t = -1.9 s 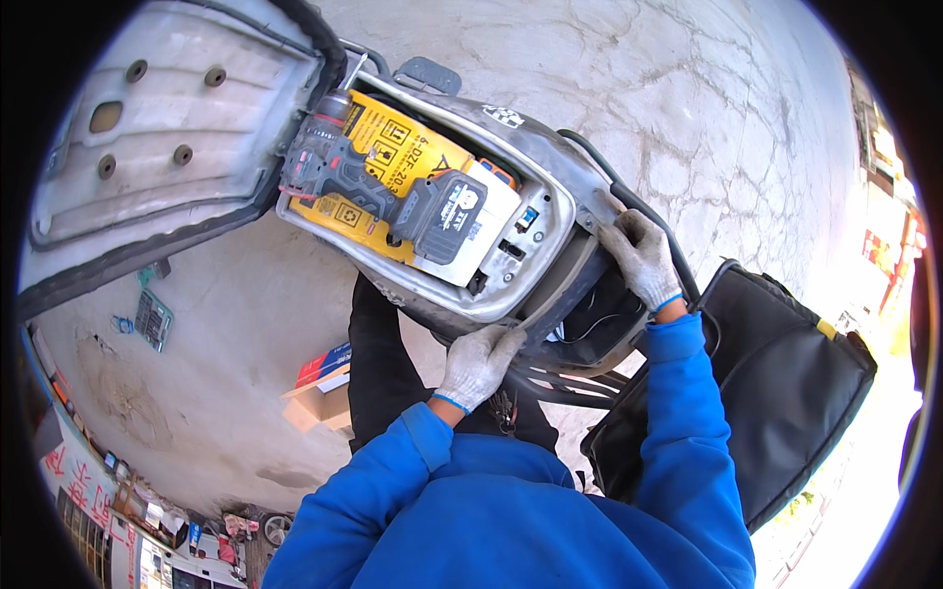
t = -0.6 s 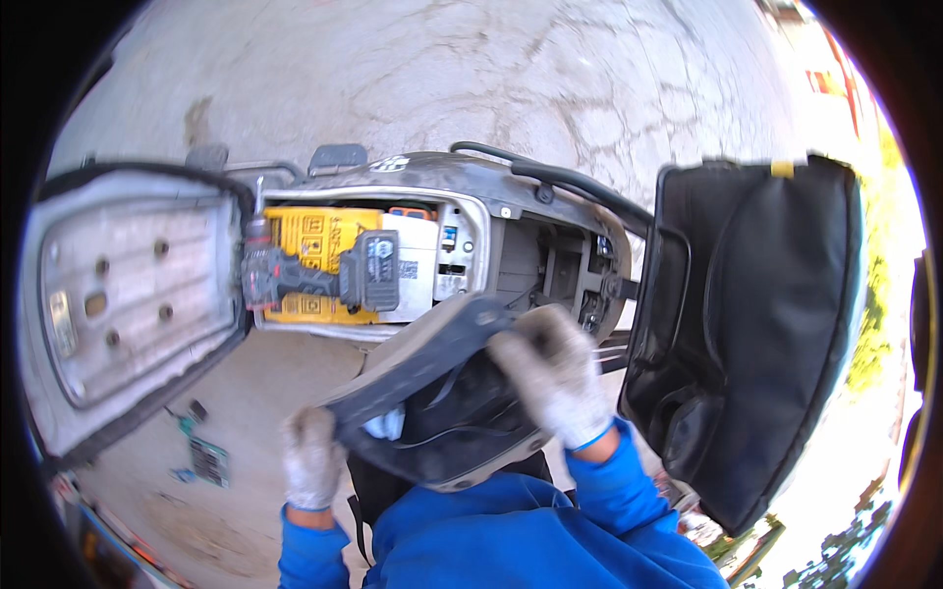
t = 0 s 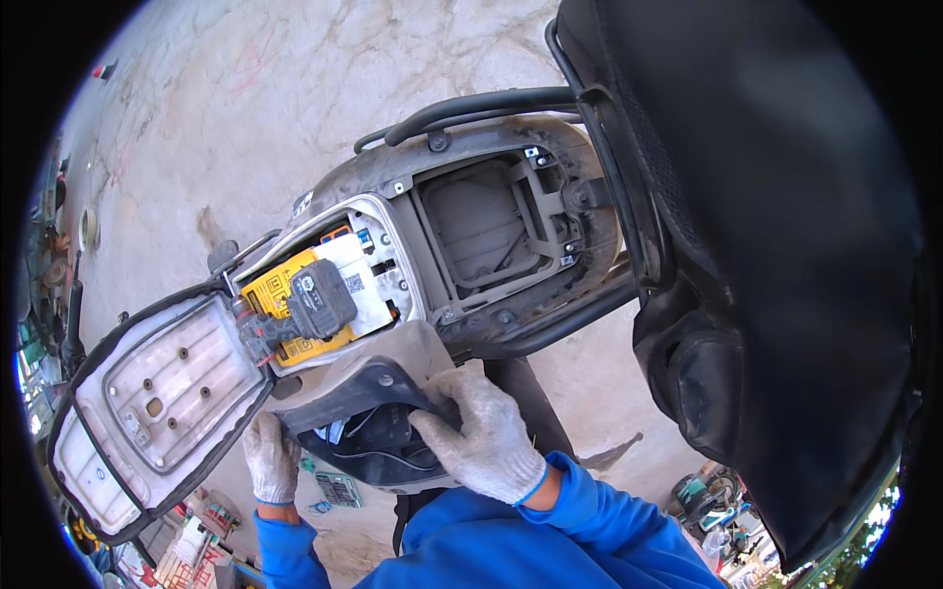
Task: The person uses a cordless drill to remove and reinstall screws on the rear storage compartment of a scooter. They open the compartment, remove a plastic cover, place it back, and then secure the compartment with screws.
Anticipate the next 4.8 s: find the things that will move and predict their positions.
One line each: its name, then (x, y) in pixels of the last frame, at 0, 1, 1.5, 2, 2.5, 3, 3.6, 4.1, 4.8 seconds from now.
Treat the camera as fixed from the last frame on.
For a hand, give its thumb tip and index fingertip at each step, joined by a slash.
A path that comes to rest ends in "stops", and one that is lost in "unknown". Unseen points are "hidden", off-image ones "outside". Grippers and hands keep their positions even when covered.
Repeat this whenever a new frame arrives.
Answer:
gray plastic storage bin: (376, 412) (404, 362) (409, 380) (404, 385) (405, 383) (403, 382) (403, 393) (409, 392) (406, 403)
left hand: (263, 409)/(275, 420) (290, 425)/(312, 427) (299, 428)/(320, 440) (312, 402)/(324, 418) (326, 389)/(332, 406) (327, 389)/(329, 406) (321, 414)/(324, 429) (335, 414)/(336, 426) (329, 426)/(326, 437)
right hand: (420, 417)/(432, 393) (457, 396)/(486, 369) (464, 458)/(487, 404) (491, 472)/(486, 432) (477, 458)/(471, 437) (472, 449)/(465, 424) (484, 448)/(480, 433) (496, 462)/(488, 429) (493, 457)/(486, 443)

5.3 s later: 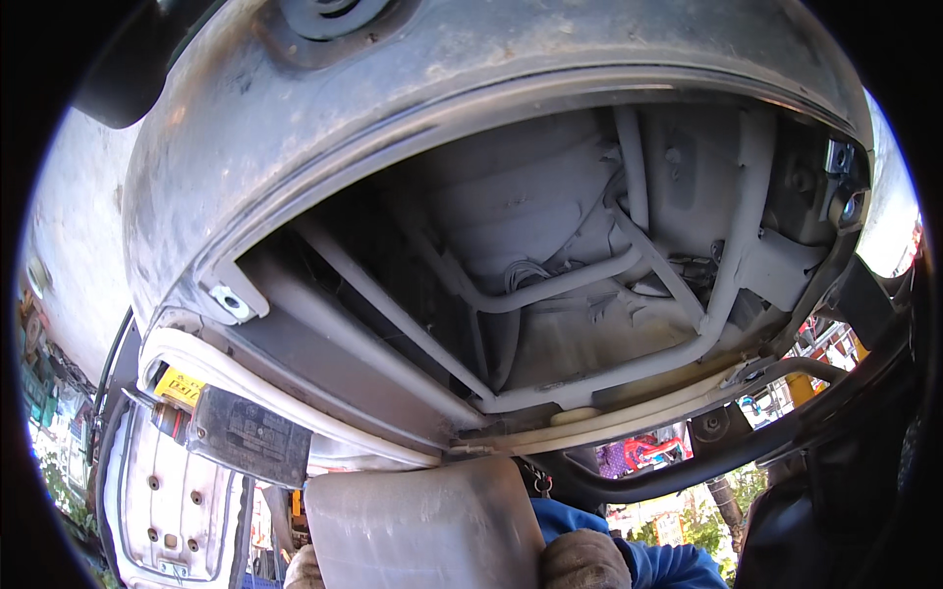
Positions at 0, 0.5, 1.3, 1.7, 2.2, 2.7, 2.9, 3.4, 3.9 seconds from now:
gray plastic storage bin: (423, 527) (425, 517) (430, 521) (438, 519) (456, 515) (458, 516) (461, 514) (467, 507) (460, 513)
left hand: (343, 562)/(340, 557) (351, 548)/(346, 543) (359, 552)/(350, 547) (363, 555)/(354, 549) (367, 543)/(361, 539) (366, 546)/(363, 543) (370, 548)/(366, 546) (362, 533)/(361, 529) (371, 566)/(366, 566)
right hand: outside outside outside/(534, 580) outside/(547, 585) outside/(568, 582) stops

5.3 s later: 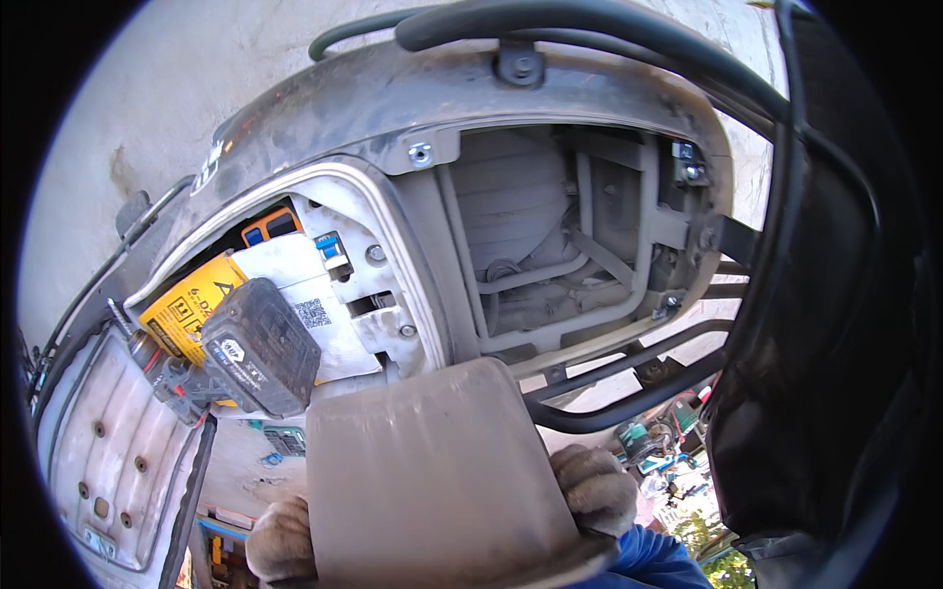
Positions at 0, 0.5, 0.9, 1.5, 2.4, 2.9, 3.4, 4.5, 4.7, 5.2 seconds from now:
gray plastic storage bin: (439, 474) (436, 539) (404, 502) outside outside outside outside (563, 325) (565, 309) (581, 305)
left hand: (321, 570)/(315, 550) (205, 474)/(211, 443) (178, 422)/(195, 383) (168, 421)/(182, 383) (188, 381)/(208, 350) (274, 459)/(288, 436) (447, 496)/(448, 464) (471, 381)/(462, 372) (485, 384)/(474, 371) (468, 383)/(459, 340)
right hand: (541, 565)/(565, 500) (500, 500)/(534, 475) (527, 524)/(544, 475) (494, 536)/(494, 499) (499, 522)/(498, 489) (584, 474)/(598, 441) (753, 379)/(772, 330) (679, 210)/(696, 175) (623, 242)/(637, 200) (653, 257)/(675, 208)

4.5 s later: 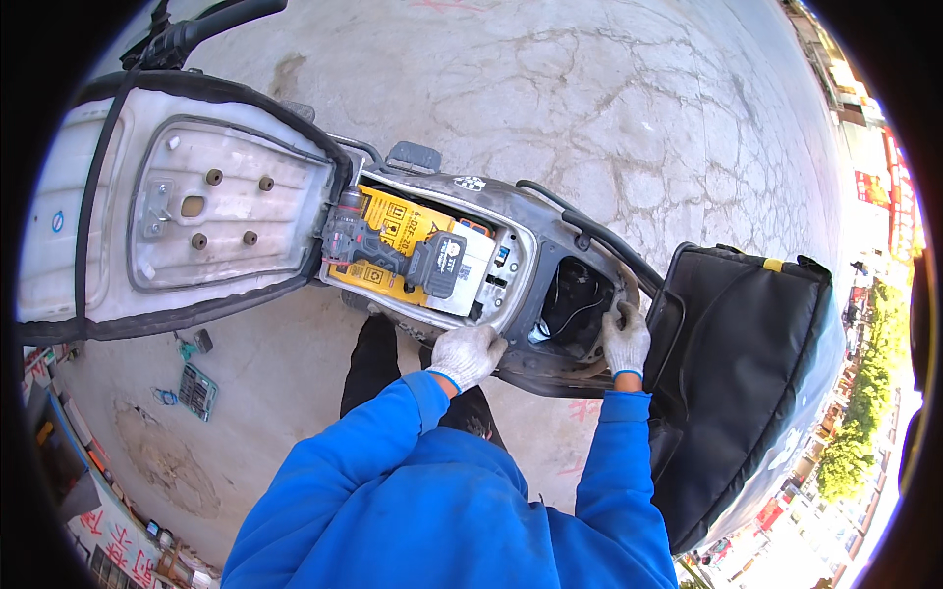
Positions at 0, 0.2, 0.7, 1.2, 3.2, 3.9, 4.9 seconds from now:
gray and red cordless drill: (390, 253) (390, 253) (390, 253) (390, 253) (390, 253) hidden (519, 442)
left hand: (504, 342)/(488, 347) (504, 351)/(490, 353) (496, 348)/(492, 333) (504, 339)/(506, 318) (487, 320)/(485, 312) (349, 270)/(392, 244) (496, 387)/(497, 389)
right hand: (609, 312)/(621, 305) (582, 319)/(593, 307) (589, 341)/(606, 322) (521, 382)/(541, 360) (595, 305)/(615, 288) (378, 223)/(368, 234) (501, 468)/(516, 451)

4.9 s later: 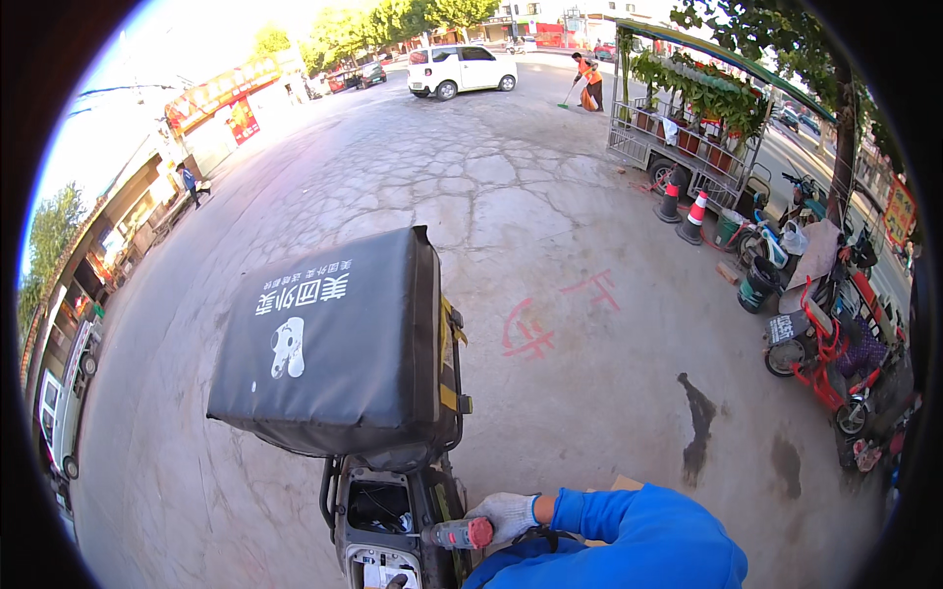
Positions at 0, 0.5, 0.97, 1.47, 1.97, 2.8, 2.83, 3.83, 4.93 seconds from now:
gray and red cordless drill: (460, 535) (544, 489) (580, 510) (584, 516) (586, 523) (509, 527) (509, 525) (504, 547) (500, 528)
left hand: (396, 585)/(406, 578) (407, 557)/(417, 561) (382, 564)/(392, 571) (385, 574)/(387, 557) (398, 578)/(401, 578) (380, 559)/(385, 568) (379, 556)/(385, 563) (353, 538)/(376, 542) (374, 556)/(380, 556)
right hand: (482, 545)/(472, 531) (554, 509)/(557, 499) (576, 532)/(581, 528) (579, 539)/(583, 539) (581, 542)/(589, 545) (525, 554)/(521, 538) (523, 550)/(517, 536) (490, 572)/(472, 556) (500, 561)/(479, 542)

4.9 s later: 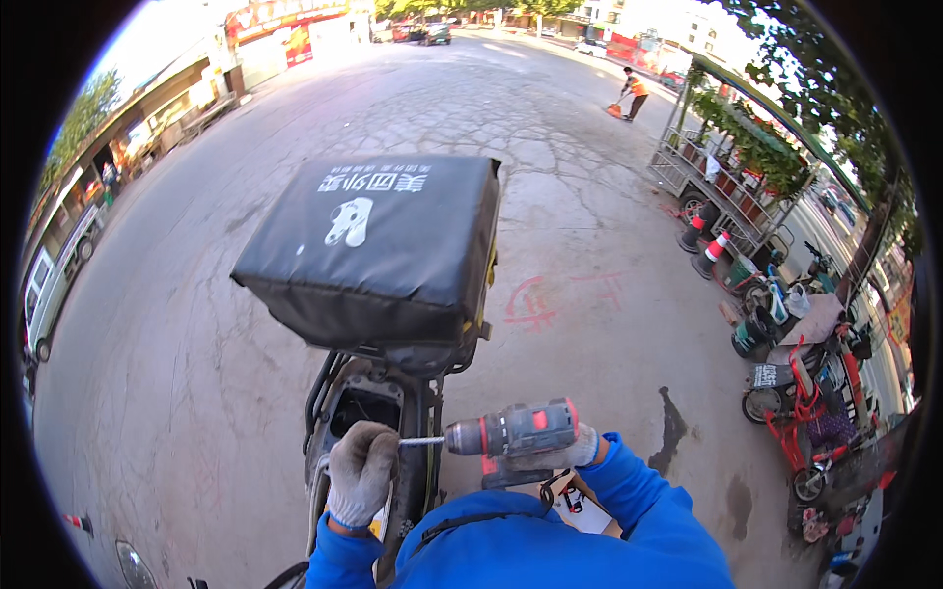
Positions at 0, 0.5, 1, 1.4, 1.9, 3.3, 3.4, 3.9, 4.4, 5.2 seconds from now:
gray and red cordless drill: (516, 434) (476, 443) (477, 445) (478, 453) (481, 447) (495, 452) (496, 456) (473, 473) (441, 471) (422, 455)
left hand: (386, 435)/(390, 440) (356, 415)/(375, 417) (370, 418)/(395, 413) (371, 424)/(399, 421) (365, 424)/(389, 419) (399, 431)/(420, 428) (410, 439)/(428, 436) (415, 463)/(429, 459) (408, 464)/(418, 459) (419, 473)/(431, 468)
right hand: (509, 467)/(494, 443) (489, 467)/(465, 438) (490, 468)/(472, 439) (497, 469)/(477, 440) (493, 469)/(473, 442) (495, 472)/(484, 446) (500, 476)/(491, 449) (487, 484)/(476, 463) (449, 483)/(449, 468) (428, 467)/(426, 452)

